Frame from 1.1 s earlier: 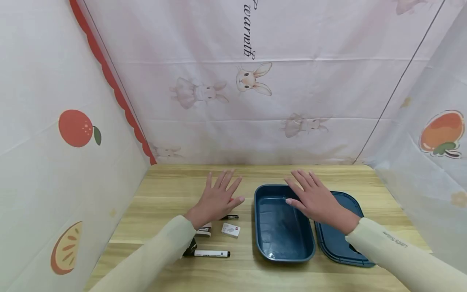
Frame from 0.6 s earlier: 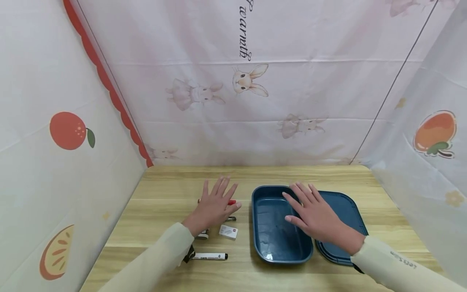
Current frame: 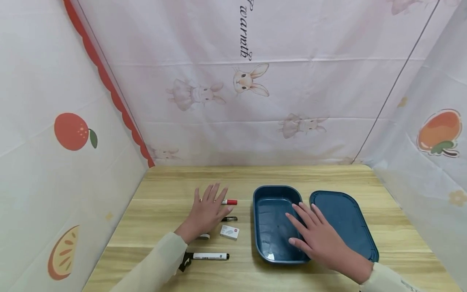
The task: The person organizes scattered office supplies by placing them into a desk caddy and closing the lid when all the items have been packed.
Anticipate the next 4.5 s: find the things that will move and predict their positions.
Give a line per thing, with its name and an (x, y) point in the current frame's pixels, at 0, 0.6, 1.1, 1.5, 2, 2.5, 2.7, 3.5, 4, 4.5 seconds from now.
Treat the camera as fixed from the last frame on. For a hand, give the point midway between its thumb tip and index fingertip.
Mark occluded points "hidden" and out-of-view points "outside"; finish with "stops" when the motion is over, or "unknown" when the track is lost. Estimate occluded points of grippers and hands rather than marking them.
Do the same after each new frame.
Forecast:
white marker with red cap: (221, 202) (221, 202) (221, 202) (221, 202) (221, 202) (221, 202) (218, 202) (217, 203) (216, 198) (231, 193)
left hand: (225, 197) (214, 199) unknown
right hand: (284, 227) (286, 241) (286, 248) stops

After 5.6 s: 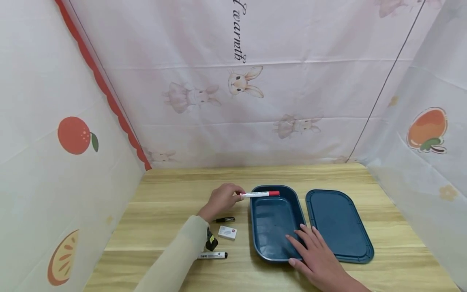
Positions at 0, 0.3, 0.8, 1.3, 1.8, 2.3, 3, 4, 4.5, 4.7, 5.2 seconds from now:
white marker with red cap: (258, 194) (262, 195) (266, 196) (269, 199) (274, 201) stops
left hand: (241, 197) (245, 196) (251, 197) (255, 198) (257, 198) (254, 200) (254, 199) (263, 197) (257, 198) (253, 198) (243, 202)

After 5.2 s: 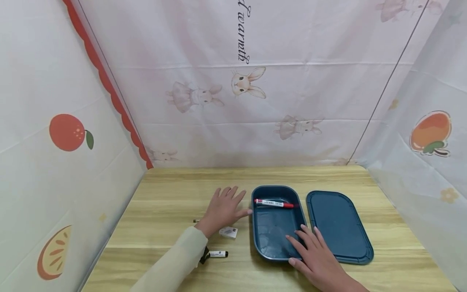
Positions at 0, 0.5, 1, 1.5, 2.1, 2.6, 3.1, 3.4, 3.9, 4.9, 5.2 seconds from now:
thin black gel pen: (214, 220) (214, 220) (214, 220) (214, 220) (214, 219) (214, 222) (213, 219) (213, 218) (215, 210) (235, 202) (243, 201)
left hand: (244, 201) (225, 203) (210, 202) (204, 210) (200, 216) (198, 219) (197, 220) (197, 219) (199, 214) (219, 205) (226, 204)

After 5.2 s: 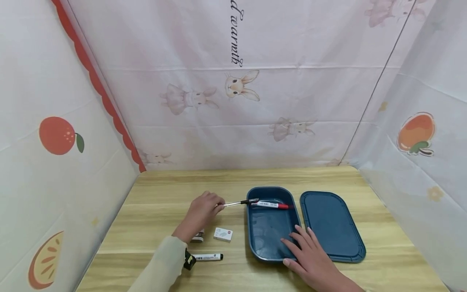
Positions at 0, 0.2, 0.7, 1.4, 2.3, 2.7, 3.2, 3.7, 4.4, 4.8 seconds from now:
thin black gel pen: (238, 203) (242, 201) (254, 202) (264, 204) (271, 208) stops
left hand: (221, 206) (225, 204) (237, 203) (248, 203) (254, 206) (256, 205) (254, 205) (259, 205) (266, 198) (259, 199)

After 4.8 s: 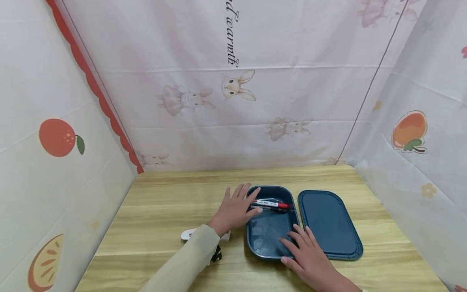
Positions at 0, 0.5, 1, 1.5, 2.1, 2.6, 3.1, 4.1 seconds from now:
left hand: (257, 199) (238, 202) (222, 206) (207, 210) (197, 219) (187, 229) stops

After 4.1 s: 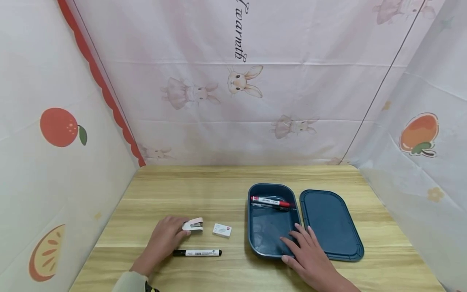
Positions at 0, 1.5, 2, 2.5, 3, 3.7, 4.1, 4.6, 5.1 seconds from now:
small white and pink stapler: (193, 225) (211, 210) (221, 206) (237, 203) (256, 204) (267, 208) (266, 209) (263, 213) (262, 214)
left hand: (187, 227) (206, 211) (215, 206) (231, 203) (251, 204) (261, 206) (261, 207) (257, 212) (256, 212)

